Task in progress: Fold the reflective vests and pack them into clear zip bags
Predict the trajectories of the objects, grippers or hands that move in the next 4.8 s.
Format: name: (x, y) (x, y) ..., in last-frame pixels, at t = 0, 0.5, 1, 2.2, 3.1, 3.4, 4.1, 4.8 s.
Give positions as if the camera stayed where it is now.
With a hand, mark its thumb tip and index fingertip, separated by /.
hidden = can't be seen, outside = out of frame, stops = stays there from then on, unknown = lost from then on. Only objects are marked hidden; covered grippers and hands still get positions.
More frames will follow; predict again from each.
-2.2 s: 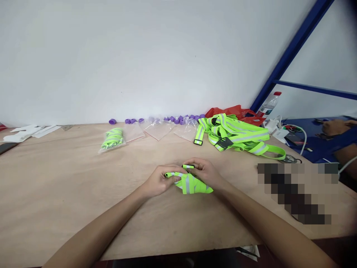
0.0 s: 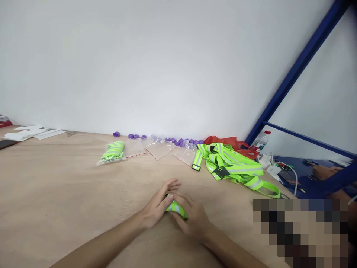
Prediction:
folded neon reflective vest: (176, 208) (182, 193) (183, 194) (185, 197) (186, 196) (189, 189) (182, 191) (183, 191)
clear zip bag: (135, 148) (135, 148) (135, 148) (164, 163) (168, 165) (173, 162) (170, 171) (170, 175)
left hand: (172, 194)/(177, 180) (147, 166)/(147, 159) (137, 164)/(136, 159) (167, 185)/(176, 180) (168, 193)/(178, 195) (169, 181)/(166, 179) (184, 189)/(182, 181) (187, 191)/(185, 185)
right hand: (175, 209)/(169, 195) (183, 195)/(181, 184) (183, 194)/(182, 182) (187, 193)/(182, 179) (186, 189)/(184, 176) (191, 184)/(190, 174) (185, 186)/(186, 176) (185, 186)/(192, 178)

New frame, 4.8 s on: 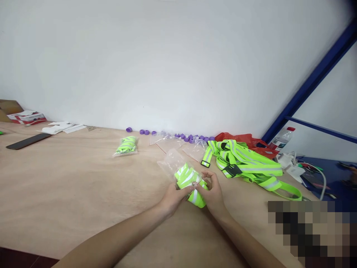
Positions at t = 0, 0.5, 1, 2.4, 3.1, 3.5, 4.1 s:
folded neon reflective vest: (191, 185) (191, 186) (187, 180) (183, 173) (183, 174) (184, 177) (184, 173)
clear zip bag: (179, 169) (179, 172) (177, 170) (176, 168) (183, 173) (186, 178) (187, 178)
left hand: (195, 185)/(193, 179) (199, 190)/(197, 187) (192, 184)/(190, 177) (190, 180)/(189, 177) (198, 195)/(195, 184) (200, 200)/(200, 195) (195, 191)/(197, 182)
right hand: (193, 181)/(201, 173) (194, 180)/(202, 175) (198, 183)/(200, 172) (193, 187)/(197, 169) (194, 188)/(196, 172) (194, 190)/(196, 174) (196, 188)/(196, 184)

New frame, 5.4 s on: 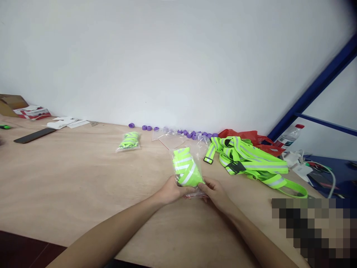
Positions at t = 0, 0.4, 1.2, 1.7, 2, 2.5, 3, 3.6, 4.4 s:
folded neon reflective vest: (187, 167) (188, 168) (189, 165) (189, 165) (190, 169) (187, 169) (196, 182) (193, 210) (194, 213)
clear zip bag: (187, 171) (188, 171) (190, 169) (189, 170) (190, 174) (188, 174) (202, 185) (194, 204) (195, 208)
left hand: (199, 190)/(197, 183) (197, 192)/(196, 181) (195, 187)/(195, 180) (196, 187)/(194, 184) (196, 184)/(190, 190) (191, 186)/(190, 184) (178, 168)/(183, 191) (186, 174)/(190, 182) (190, 177)/(192, 184)
right hand: (197, 182)/(198, 189) (196, 183)/(199, 188) (198, 182)/(200, 190) (198, 184)/(203, 193) (198, 182)/(204, 195) (201, 181)/(197, 170) (208, 185)/(201, 176) (198, 179)/(196, 185) (203, 177)/(203, 185)

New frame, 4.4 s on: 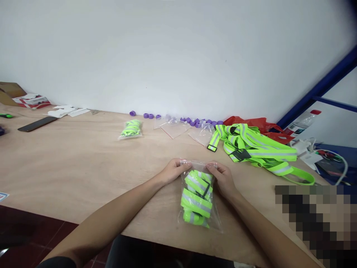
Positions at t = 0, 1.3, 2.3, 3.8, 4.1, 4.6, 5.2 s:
folded neon reflective vest: (197, 197) (196, 204) (195, 205) (200, 213) stops
clear zip bag: (198, 194) (197, 202) (196, 203) (199, 209) stops
left hand: (194, 164)/(195, 171) (197, 168)/(194, 171) (198, 170)/(193, 171) (191, 173)/(189, 177) (187, 179)/(190, 178) (193, 178)/(190, 182) (196, 181)/(191, 179)
right hand: (207, 164)/(207, 172) (199, 170)/(200, 174) (198, 170)/(197, 175) (197, 174)/(194, 176) (197, 175)/(194, 180) (194, 178)/(193, 181) (196, 172)/(198, 174)

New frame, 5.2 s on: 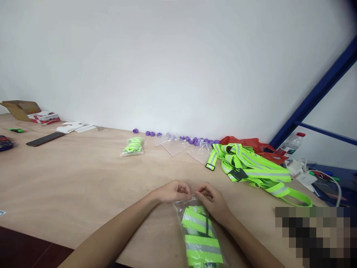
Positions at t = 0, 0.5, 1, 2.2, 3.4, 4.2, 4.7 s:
folded neon reflective vest: (201, 236) (176, 173) (180, 193) (146, 150) (148, 144) stops
clear zip bag: (200, 232) (178, 174) (182, 197) (146, 152) (148, 145) stops
clear zip bag: (174, 146) (174, 146) (174, 146) (174, 146) (167, 143) (172, 169) (172, 169)
left hand: (195, 201)/(190, 199) (169, 155)/(166, 158) (183, 211)/(183, 211) (149, 159)/(152, 153) (149, 152)/(148, 146) (149, 161)/(148, 151) (152, 168)/(154, 159)
right hand: (195, 192)/(197, 194) (204, 184)/(204, 185) (205, 184)/(204, 183) (169, 160)/(167, 162) (165, 154)/(161, 145) (209, 170)/(208, 162) (205, 171)/(207, 175)

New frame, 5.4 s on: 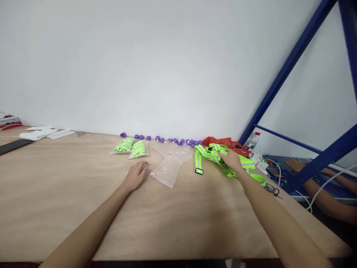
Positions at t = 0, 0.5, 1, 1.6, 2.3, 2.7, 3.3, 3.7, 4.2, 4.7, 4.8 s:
neon reflective strap vest: (231, 160) (242, 107) (203, 145) (178, 207) stops
neon reflective strap vest: (207, 154) (207, 154) (207, 154) (207, 154) (220, 157) (221, 157) (222, 157) (223, 158) (222, 157) (226, 158) (226, 158)
left hand: (147, 167)/(148, 163) (149, 167)/(150, 160) (162, 184)/(165, 170) (166, 202)/(177, 184) (164, 200)/(177, 184) (162, 190)/(169, 175) (164, 184)/(169, 178) (164, 182)/(168, 181) (164, 183)/(168, 186) (161, 181)/(165, 182) (158, 180)/(162, 178)
right hand: (219, 153)/(222, 152) (290, 46)/(286, 53) (277, 27)/(254, 54) (207, 172)/(211, 163) (210, 157)/(219, 155) (221, 158)/(225, 156) (222, 157)/(227, 154) (217, 161)/(224, 153) (195, 169)/(191, 165) (212, 164)/(210, 163) (212, 164)/(210, 162)

